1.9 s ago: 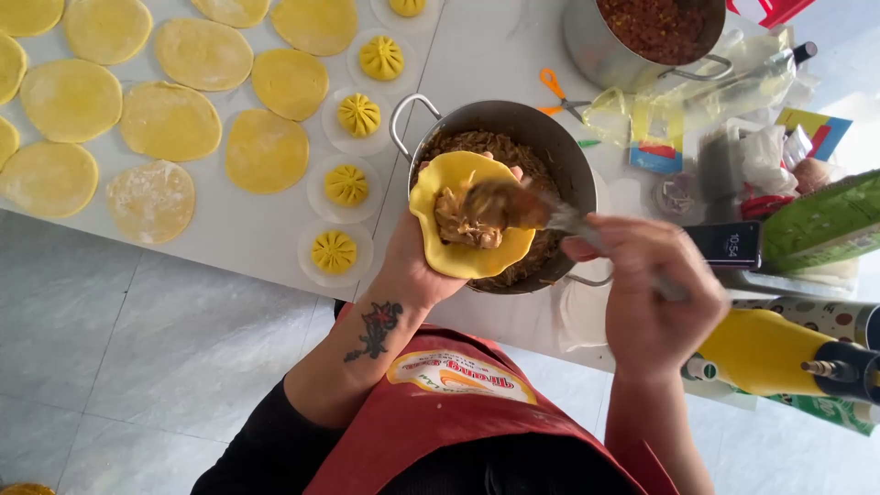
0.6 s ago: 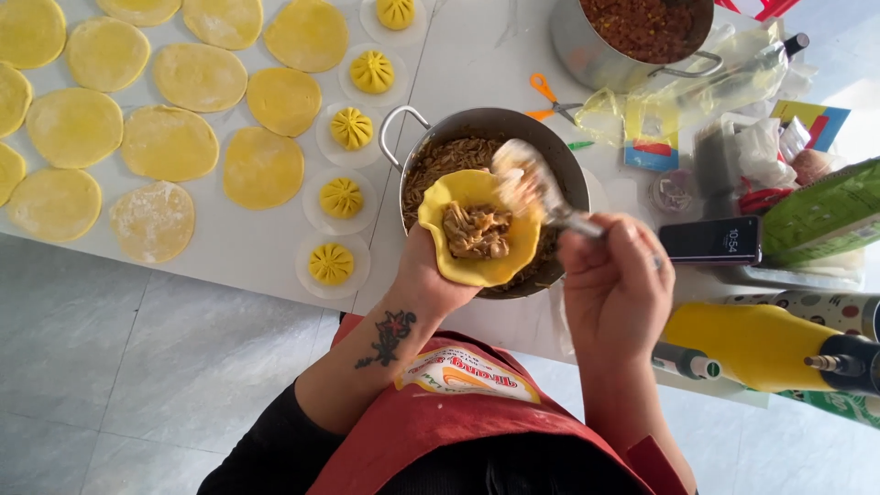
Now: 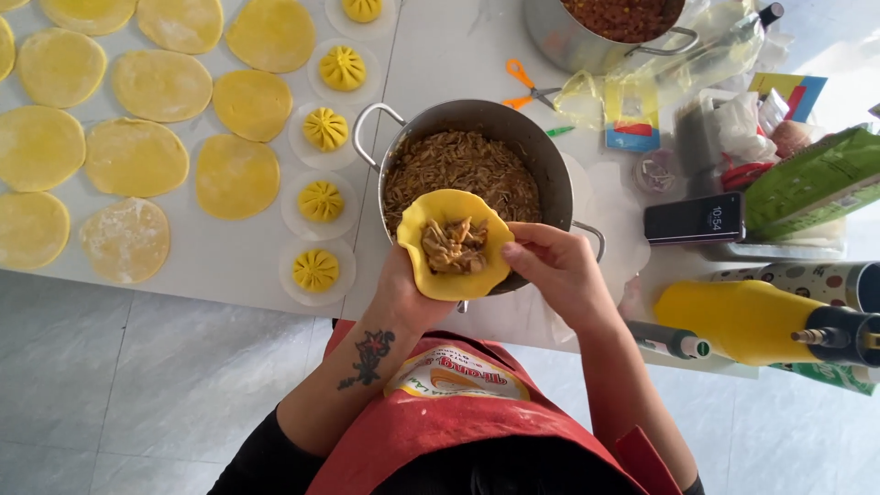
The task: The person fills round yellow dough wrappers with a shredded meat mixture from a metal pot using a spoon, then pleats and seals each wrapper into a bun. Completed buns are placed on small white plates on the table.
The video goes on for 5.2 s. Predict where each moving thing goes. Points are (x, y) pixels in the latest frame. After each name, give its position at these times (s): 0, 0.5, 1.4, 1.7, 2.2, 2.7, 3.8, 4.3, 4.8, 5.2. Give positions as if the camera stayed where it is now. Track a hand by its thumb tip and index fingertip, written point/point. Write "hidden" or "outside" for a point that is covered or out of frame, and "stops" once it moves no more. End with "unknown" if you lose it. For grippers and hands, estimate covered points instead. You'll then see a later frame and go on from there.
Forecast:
round yellow dough wrapper: (455, 245) (467, 267) (467, 281) (468, 271) (470, 276) (466, 268) (441, 253) (435, 241) (443, 247) (437, 237)
left hand: (416, 208)/(454, 201) (426, 224)/(469, 228) (464, 252)/(480, 251) (456, 245)/(474, 228) (457, 246)/(474, 224) (464, 239)/(479, 222) (469, 262)/(459, 219) (448, 239)/(435, 206) (456, 254)/(449, 209) (449, 236)/(439, 201)
right hand: (499, 251)/(499, 227) (503, 257)/(511, 243) (490, 262)/(502, 247) (497, 253)/(503, 247) (505, 248)/(510, 240) (488, 244)/(487, 247) (474, 251)/(479, 245) (462, 246)/(471, 241) (472, 252)/(479, 213) (467, 246)/(467, 239)

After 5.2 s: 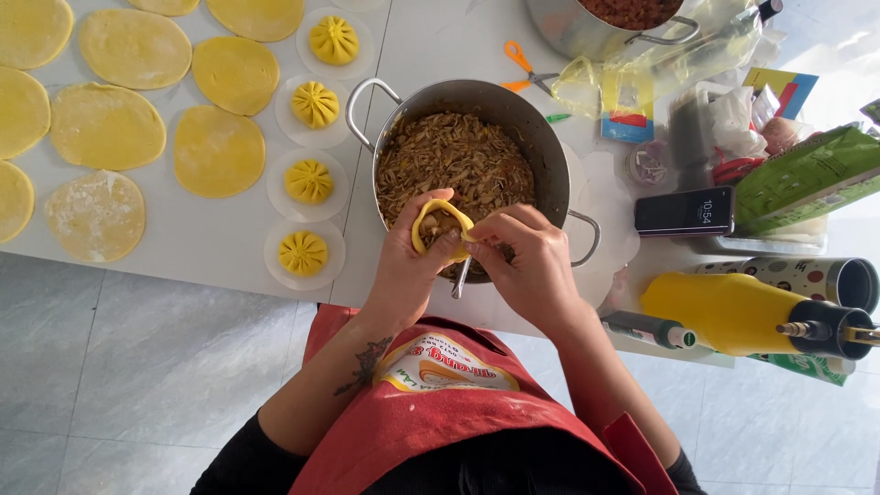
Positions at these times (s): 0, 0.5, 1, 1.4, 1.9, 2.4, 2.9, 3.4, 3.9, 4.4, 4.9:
round yellow dough wrapper: (443, 231) (449, 245) (446, 245) (452, 246) (456, 250) (459, 235) (450, 226) (446, 207) (447, 239) (449, 250) (454, 254)
left hand: (455, 230)/(444, 193) (461, 260)/(454, 207) (449, 241)/(457, 202) (452, 246)/(461, 206) (460, 247)/(468, 212) (458, 235)/(456, 197) (454, 242)/(474, 209) (444, 216)/(427, 163) (420, 195)/(470, 191) (417, 184)/(483, 217) (431, 186)/(496, 222)
right hand: (474, 241)/(474, 235) (476, 251)/(477, 226) (470, 255)/(471, 255) (471, 254)/(479, 245) (472, 260)/(469, 264) (475, 244)/(476, 236) (462, 250)/(459, 258) (463, 233)/(461, 233) (463, 247)/(457, 239) (465, 258)/(465, 241) (478, 253)/(481, 246)

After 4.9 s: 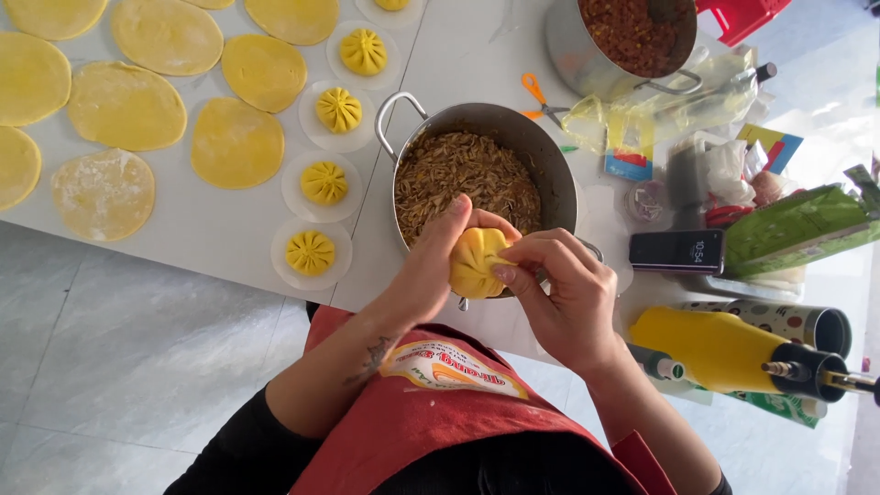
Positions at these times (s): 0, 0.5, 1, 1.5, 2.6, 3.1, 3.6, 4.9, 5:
round yellow dough wrapper: (478, 263) (477, 260) (480, 267) (479, 273) (490, 271) (492, 282) (503, 290) (521, 308) (522, 307)
left hand: (463, 196)/(517, 237) (460, 200)/(510, 227) (470, 194)/(522, 236) (473, 198)/(514, 247) (483, 211)/(520, 229) (480, 200)/(537, 244) (518, 213)/(546, 259) (527, 294)/(530, 286) (530, 297)/(533, 287)
right hand: (503, 264)/(506, 257) (497, 266)/(496, 258) (496, 279)/(500, 257) (481, 308)/(480, 259) (502, 275)/(500, 272) (493, 299)/(495, 269) (517, 299)/(522, 294) (555, 303)/(545, 290) (547, 298)/(541, 290)

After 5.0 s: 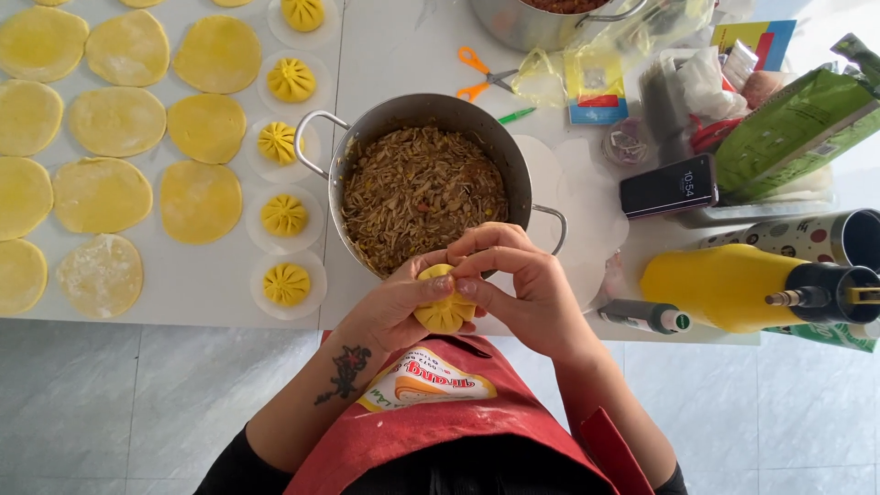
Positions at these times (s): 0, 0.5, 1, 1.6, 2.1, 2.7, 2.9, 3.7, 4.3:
round yellow dough wrapper: (444, 298) (421, 289) (405, 285) (351, 291) (308, 299) (114, 282) (86, 282) (221, 280) (220, 271)
round yellow dough wrapper: (199, 201) (199, 201) (199, 201) (199, 201) (199, 201) (199, 201) (199, 201) (199, 201) (213, 188)
small round white paper liner: hidden hidden hidden hidden (537, 148) (273, 232) (222, 279) stops
left hand: (455, 285)/(466, 272) (419, 255)/(446, 263) (395, 248)/(424, 258) (321, 255)/(359, 252) (260, 260)/(312, 259) (28, 249)/(74, 243) outside/(45, 240) (113, 258)/(143, 252) (208, 186)/(200, 187)
right hand: (457, 285)/(452, 277) (500, 246)/(502, 249) (527, 261)/(510, 260) (525, 168)/(521, 159) (541, 160)/(536, 155) (260, 232)/(252, 236) (195, 273)/(194, 273) (181, 309)/(179, 251) (188, 270)/(190, 233)

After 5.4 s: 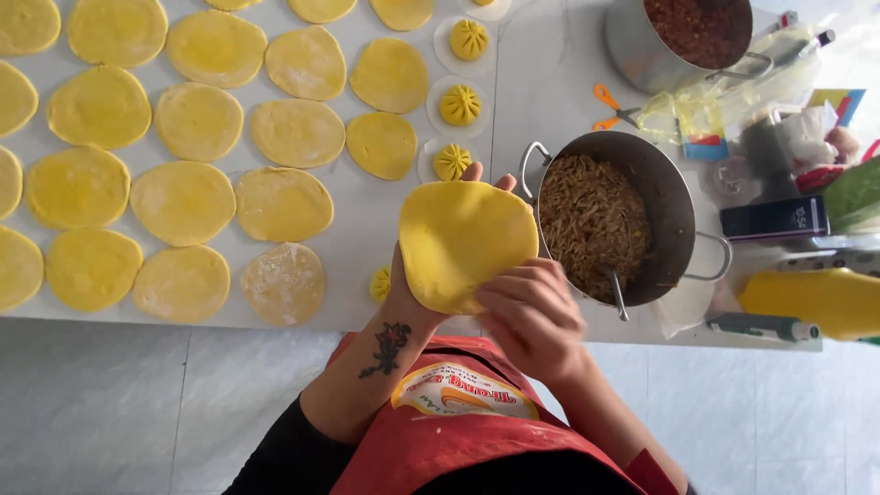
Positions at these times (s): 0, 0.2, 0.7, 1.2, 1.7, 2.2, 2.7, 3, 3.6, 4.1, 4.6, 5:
metal spoon: (615, 285) (615, 285) (612, 283) (635, 231) (645, 261) (614, 263) (747, 211) (745, 250) (783, 229) (653, 260) (612, 254) (684, 234)
round yellow dough wrapper: (466, 245) (494, 234) (543, 283) (580, 303) (580, 307) (584, 312) (582, 270) (635, 249) (635, 254) (537, 310) (581, 316) (560, 293)
left hand: (414, 187)/(485, 177) (448, 186)/(513, 176) (522, 238)/(577, 230) (550, 264)/(599, 250) (548, 269)/(594, 253) (552, 270)/(598, 254) (562, 229)/(607, 212) (596, 221)/(641, 204) (596, 228)/(639, 208) (520, 278)/(563, 262) (550, 280)/(590, 264) (537, 261)/(576, 244)
right hand: (482, 305)/(480, 296) (607, 256)/(609, 249) (622, 278)/(619, 275) (653, 229)/(650, 232) (667, 264)/(661, 266) (632, 254)/(618, 258) (810, 209)/(790, 211) (807, 285)/(784, 281) (867, 252)/(850, 251) (682, 251)/(665, 254) (631, 243)/(616, 250) (744, 227)/(715, 233)

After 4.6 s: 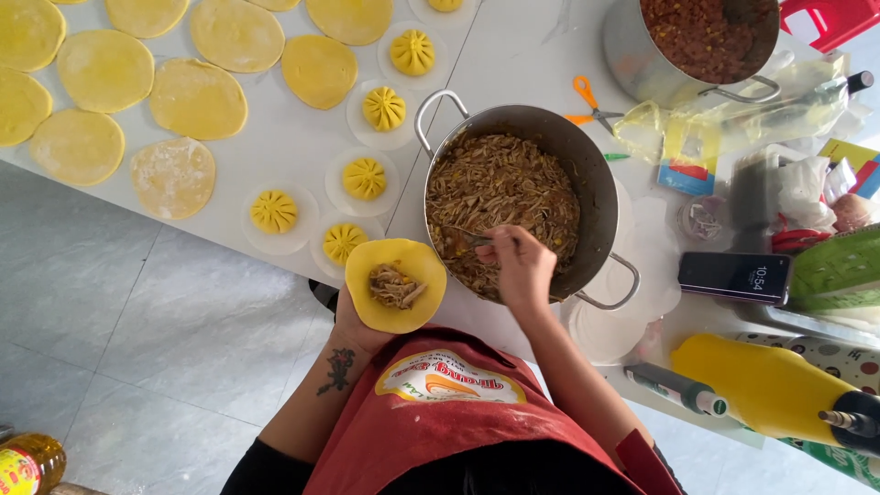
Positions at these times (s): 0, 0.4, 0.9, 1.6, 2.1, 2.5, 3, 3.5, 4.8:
metal spoon: (481, 241) (527, 222) (580, 219) (613, 203) (630, 189) (667, 184) (500, 266) (522, 306) (522, 306)
round yellow dough wrapper: (396, 285) (377, 251) (489, 221) (497, 213) (485, 202) (485, 202) (449, 206) (503, 233) (514, 244)
left hand: (371, 233)/(428, 233) (359, 206)/(416, 205) (448, 182)/(502, 186) (452, 172)/(504, 176) (443, 167)/(494, 169) (443, 168)/(494, 170) (425, 173)/(474, 178) (454, 185)/(505, 193) (496, 222)/(508, 201)
right hand: (501, 232)/(486, 237) (586, 228)/(560, 230) (650, 231)/(626, 229) (697, 224)/(669, 221) (716, 235)/(689, 225) (758, 217)/(734, 211) (525, 295)/(520, 290) (542, 228)/(553, 214) (554, 227)/(566, 220)

